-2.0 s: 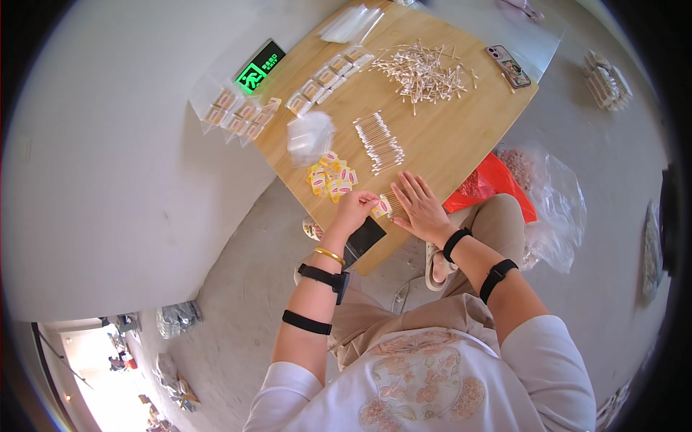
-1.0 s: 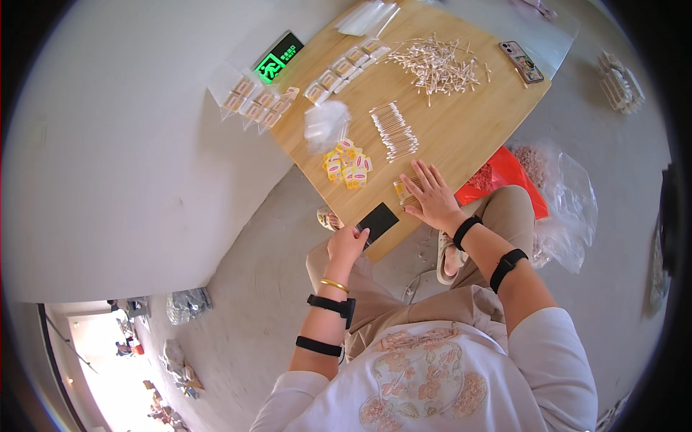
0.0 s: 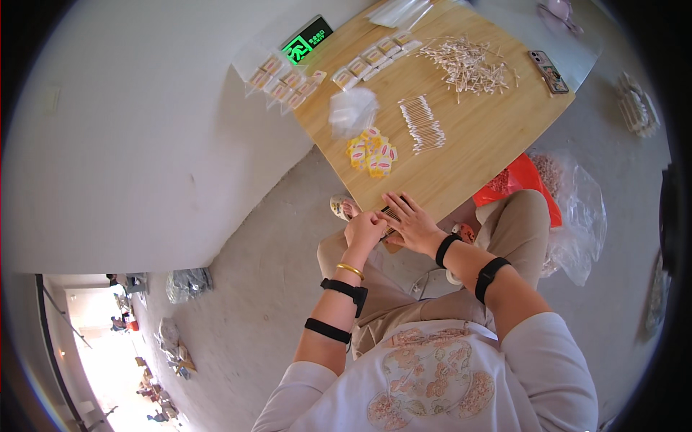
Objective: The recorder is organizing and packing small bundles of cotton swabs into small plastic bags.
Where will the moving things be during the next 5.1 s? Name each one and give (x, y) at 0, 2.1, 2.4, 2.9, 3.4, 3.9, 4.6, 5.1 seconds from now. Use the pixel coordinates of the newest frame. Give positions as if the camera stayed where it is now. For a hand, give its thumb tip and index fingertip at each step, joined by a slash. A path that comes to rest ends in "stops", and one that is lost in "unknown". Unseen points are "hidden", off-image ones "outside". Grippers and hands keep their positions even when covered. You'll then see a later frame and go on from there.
left hand: (383, 222)/(377, 226) (368, 214)/(377, 220) (353, 214)/(351, 212) (426, 190)/(415, 175) (437, 174)/(426, 150) (444, 174)/(428, 147) stops
right hand: (388, 242)/(379, 210) (396, 234)/(391, 199) (426, 200)/(424, 170) (445, 177)/(436, 146) (445, 178)/(438, 151) (449, 180)/(438, 153) (446, 153)/(436, 144) (446, 148)/(437, 141)

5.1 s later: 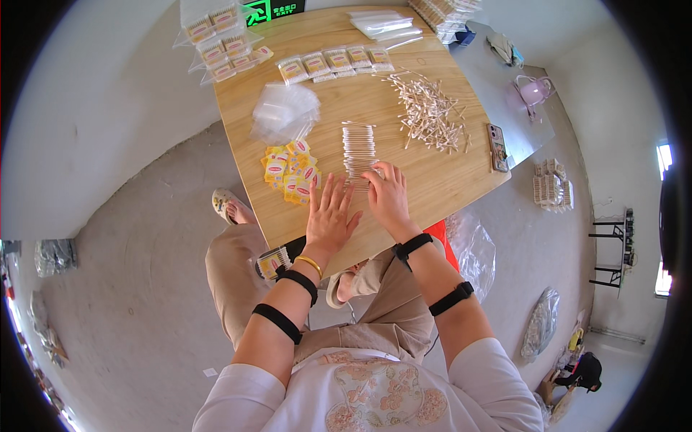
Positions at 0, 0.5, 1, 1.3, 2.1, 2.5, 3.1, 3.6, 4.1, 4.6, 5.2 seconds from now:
small bundle of cotton swabs: (360, 175) (359, 176) (359, 177) (358, 179) (356, 187) (364, 195) (353, 198) (348, 199) (352, 199) (353, 198) (345, 198)
right hand: (371, 187)/(365, 176) (371, 181)/(364, 173) (372, 177)/(365, 170) (372, 176)/(365, 169) (368, 184)/(362, 178) (382, 197)/(380, 178) (350, 220)/(369, 184) (342, 218)/(355, 185) (340, 217)/(352, 184) (359, 214)/(374, 185) (336, 216)/(355, 183)

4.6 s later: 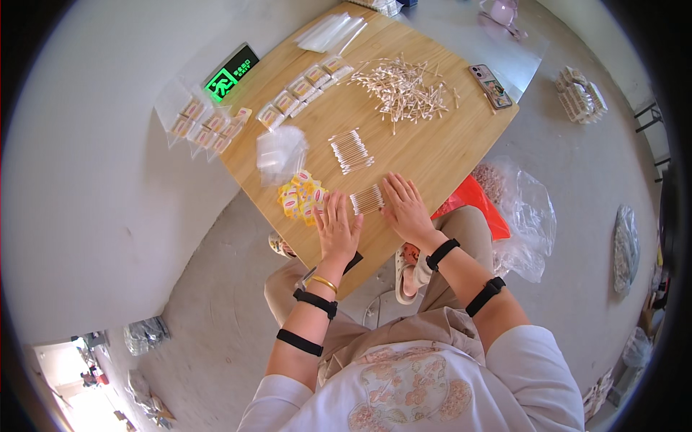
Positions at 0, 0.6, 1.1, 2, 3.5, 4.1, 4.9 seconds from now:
small bundle of cotton swabs: (367, 200) (361, 203) (364, 202) (347, 249) hidden (346, 248) (345, 249)
right hand: (381, 211)/(384, 180) (362, 221)/(366, 185) (359, 221)/(365, 183) (349, 267)/(341, 231) unknown

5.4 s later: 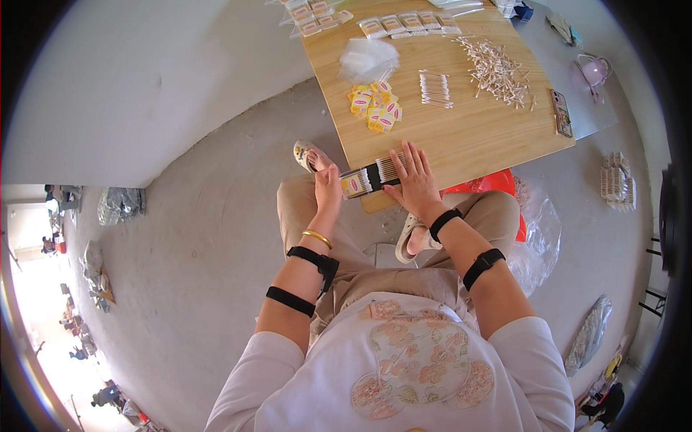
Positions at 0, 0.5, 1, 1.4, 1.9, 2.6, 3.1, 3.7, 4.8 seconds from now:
small clear plastic bag: (353, 185) (359, 182) (358, 185) (358, 184) (355, 186) (363, 184) (366, 181) (364, 182) (360, 185)
small bundle of cotton swabs: (390, 168) (391, 171) (383, 175) (367, 178) (369, 178) (360, 181) (354, 183) (360, 181) (364, 180)
left hand: (333, 165)/(332, 172) (344, 161)/(343, 181) (337, 164)/(347, 182) (335, 163)/(344, 180) (335, 174)/(340, 185) (340, 171)/(347, 179) (347, 166)/(353, 183) (347, 170)/(348, 181) (362, 177)/(357, 178)
right hand: (384, 187)/(393, 149) (384, 186)/(395, 150) (380, 195)/(388, 156) (366, 202)/(375, 162) (378, 200)/(385, 159) (371, 197)/(378, 160) (383, 168)/(383, 148) (371, 199)/(380, 157) (367, 205)/(377, 164)

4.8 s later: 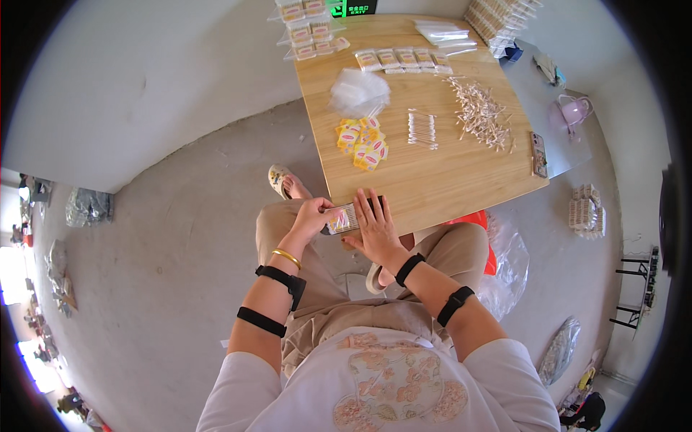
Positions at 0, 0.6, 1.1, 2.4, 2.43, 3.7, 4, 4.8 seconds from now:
left hand: (340, 211)/(334, 211) (315, 197)/(310, 207) (391, 165)/(386, 158) (418, 172)/(414, 144) stops
right hand: (343, 240)/(356, 199) (346, 237)/(354, 198) (415, 170)/(422, 148) (429, 151)/(423, 142) (428, 150)/(422, 142) (425, 139)/(419, 136) (425, 139)/(419, 136) (428, 142)/(422, 142)

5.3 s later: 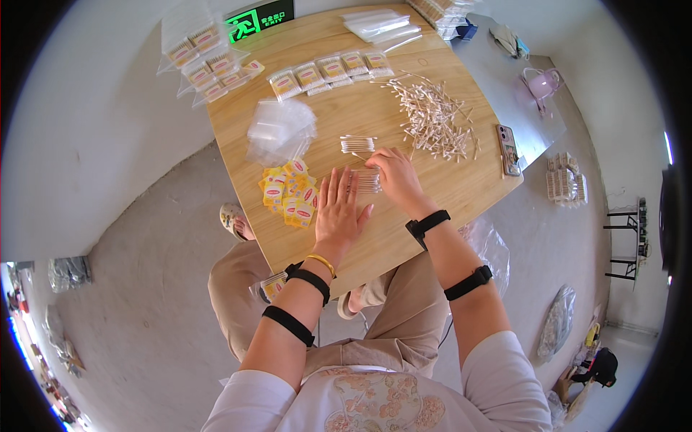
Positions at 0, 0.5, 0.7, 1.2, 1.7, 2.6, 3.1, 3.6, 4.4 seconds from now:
small bundle of cotton swabs: (364, 181) (367, 183) (366, 183) (367, 184) (365, 182) (364, 185) (365, 191) (362, 220) (355, 224)
left hand: (370, 204)/(355, 172) (369, 205)/(354, 173) (367, 204)/(354, 173) (367, 206)/(354, 174) (369, 206)/(357, 172) (372, 209)/(354, 175) (365, 218)/(354, 183) (364, 245)/(352, 209) (355, 248)/(332, 211)
right hand: (380, 169)/(370, 166) (383, 174)/(368, 166) (390, 176)/(380, 165) (378, 169)/(377, 169) (394, 177)/(388, 175) (397, 191)/(393, 187) (382, 201)/(384, 174) (370, 237)/(379, 200) (355, 245)/(371, 208)

